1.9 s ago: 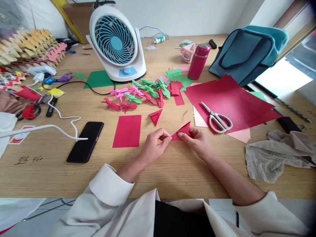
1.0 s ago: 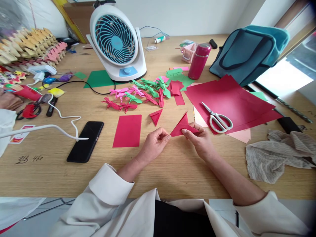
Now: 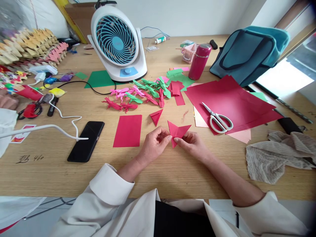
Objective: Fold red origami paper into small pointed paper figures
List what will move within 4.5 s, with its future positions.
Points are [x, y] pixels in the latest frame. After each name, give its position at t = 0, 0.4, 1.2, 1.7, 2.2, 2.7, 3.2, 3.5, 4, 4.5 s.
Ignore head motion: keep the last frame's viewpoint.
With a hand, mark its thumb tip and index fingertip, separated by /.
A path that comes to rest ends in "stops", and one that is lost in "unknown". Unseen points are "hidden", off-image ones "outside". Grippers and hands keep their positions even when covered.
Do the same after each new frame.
folded red paper triangle: [177, 132] [177, 134] [178, 133] [178, 132] [174, 138] [171, 140] [170, 140] [169, 139] [169, 138] [171, 140]
left hand: [171, 137]/[168, 138] [171, 136]/[169, 137] [165, 130]/[165, 132] [171, 137]/[166, 137] [165, 132]/[163, 136] [162, 134]/[161, 137] [162, 133]/[160, 137] [164, 132]/[160, 136] [161, 133]/[166, 135] [165, 140]/[172, 136]
right hand: [173, 141]/[171, 140] [172, 144]/[168, 141] [182, 129]/[183, 125] [184, 127]/[186, 122] [179, 133]/[180, 134] [180, 136]/[175, 136] [175, 143]/[170, 142] [175, 142]/[170, 140] [177, 141]/[173, 141] [177, 142]/[173, 140]

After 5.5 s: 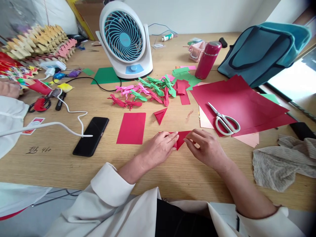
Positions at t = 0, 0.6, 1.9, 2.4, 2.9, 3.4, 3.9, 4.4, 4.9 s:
folded red paper triangle: [180, 138] [180, 140] [181, 139] [179, 141] [180, 139] [179, 138] [179, 135] [183, 130] [181, 126]
left hand: [175, 147]/[180, 137] [175, 149]/[180, 137] [177, 152]/[180, 137] [179, 151]/[181, 135] [177, 156]/[181, 140] [178, 170]/[183, 147] [181, 168]/[182, 144] [162, 122]/[163, 115] [156, 118]/[157, 115]
right hand: [187, 140]/[187, 145] [184, 139]/[183, 140] [191, 141]/[187, 135] [187, 142]/[182, 133] [187, 141]/[186, 134] [187, 142]/[188, 134] [185, 142]/[183, 138] [185, 138]/[186, 126] [179, 143]/[177, 131]

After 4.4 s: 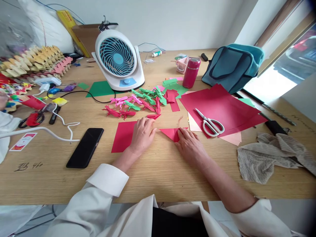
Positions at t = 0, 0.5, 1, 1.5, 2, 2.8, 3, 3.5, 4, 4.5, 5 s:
folded red paper triangle: [174, 134] [172, 131] [176, 126] stops
folded red paper triangle: [153, 117] [153, 118] [152, 120] [165, 132] [170, 144] [169, 148] [168, 150] [165, 152] [165, 153] [169, 155] [169, 154]
left hand: [155, 129]/[155, 122] [149, 125]/[151, 122] [146, 122]/[149, 121] [157, 130]/[161, 128] [162, 135]/[164, 133] [165, 140]/[168, 138] [164, 141]/[168, 138] [163, 141]/[167, 143] [163, 139]/[165, 139] [168, 159]/[166, 153] [167, 158]/[164, 151]
right hand: [177, 142]/[178, 131] [172, 147]/[170, 136] [173, 143]/[173, 130] [175, 140]/[173, 129] [173, 141]/[171, 130] [172, 145]/[167, 142] [171, 147]/[169, 145] [171, 152]/[169, 153] [171, 153]/[169, 152] [172, 155]/[168, 154] [172, 155]/[171, 155]

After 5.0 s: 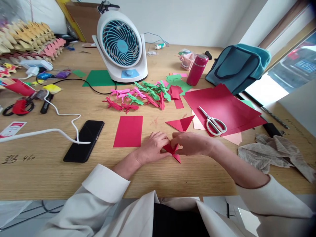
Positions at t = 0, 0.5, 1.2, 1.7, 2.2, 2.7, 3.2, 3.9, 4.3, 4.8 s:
left hand: [171, 154]/[168, 147] [173, 155]/[170, 147] [177, 158]/[171, 146] [177, 158]/[171, 146] [176, 157]/[171, 147] [170, 152]/[170, 146] [166, 146]/[164, 146] [165, 144]/[161, 146] stops
right hand: [177, 152]/[175, 152] [178, 150]/[177, 150] [179, 149]/[179, 149] [176, 151]/[179, 150] [176, 150]/[178, 149] [175, 151]/[179, 150] [174, 148]/[181, 149] [174, 147]/[181, 149] [175, 145]/[181, 148] [176, 145]/[180, 148]

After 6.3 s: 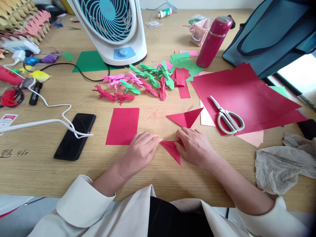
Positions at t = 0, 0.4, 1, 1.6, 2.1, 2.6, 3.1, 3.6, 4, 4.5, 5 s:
folded red paper triangle: [172, 149] [175, 151] [175, 150] [176, 150] [176, 149] [175, 153] [176, 155] [179, 145] [179, 139] stops
left hand: [156, 143]/[164, 141] [166, 157]/[174, 149] [168, 165]/[173, 148] [178, 175]/[177, 149] [178, 164]/[178, 148] [170, 148]/[169, 148] [173, 151]/[171, 149] [176, 145]/[173, 146] [182, 143]/[177, 136] [180, 142]/[175, 145] [182, 144]/[174, 147]
right hand: [178, 142]/[180, 142] [179, 141]/[180, 142] [182, 141]/[178, 137] [185, 139]/[181, 135] [192, 135]/[188, 135] [189, 138]/[186, 139] [187, 136]/[185, 138] [187, 137]/[183, 134] [182, 143]/[183, 144] [181, 142]/[185, 144] [182, 145]/[184, 143]

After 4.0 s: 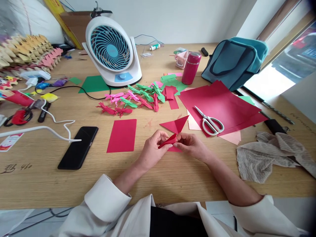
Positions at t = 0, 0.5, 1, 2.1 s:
left hand: [173, 144]/[168, 139] [172, 144]/[168, 148] [173, 145]/[167, 149] [173, 147]/[166, 152]

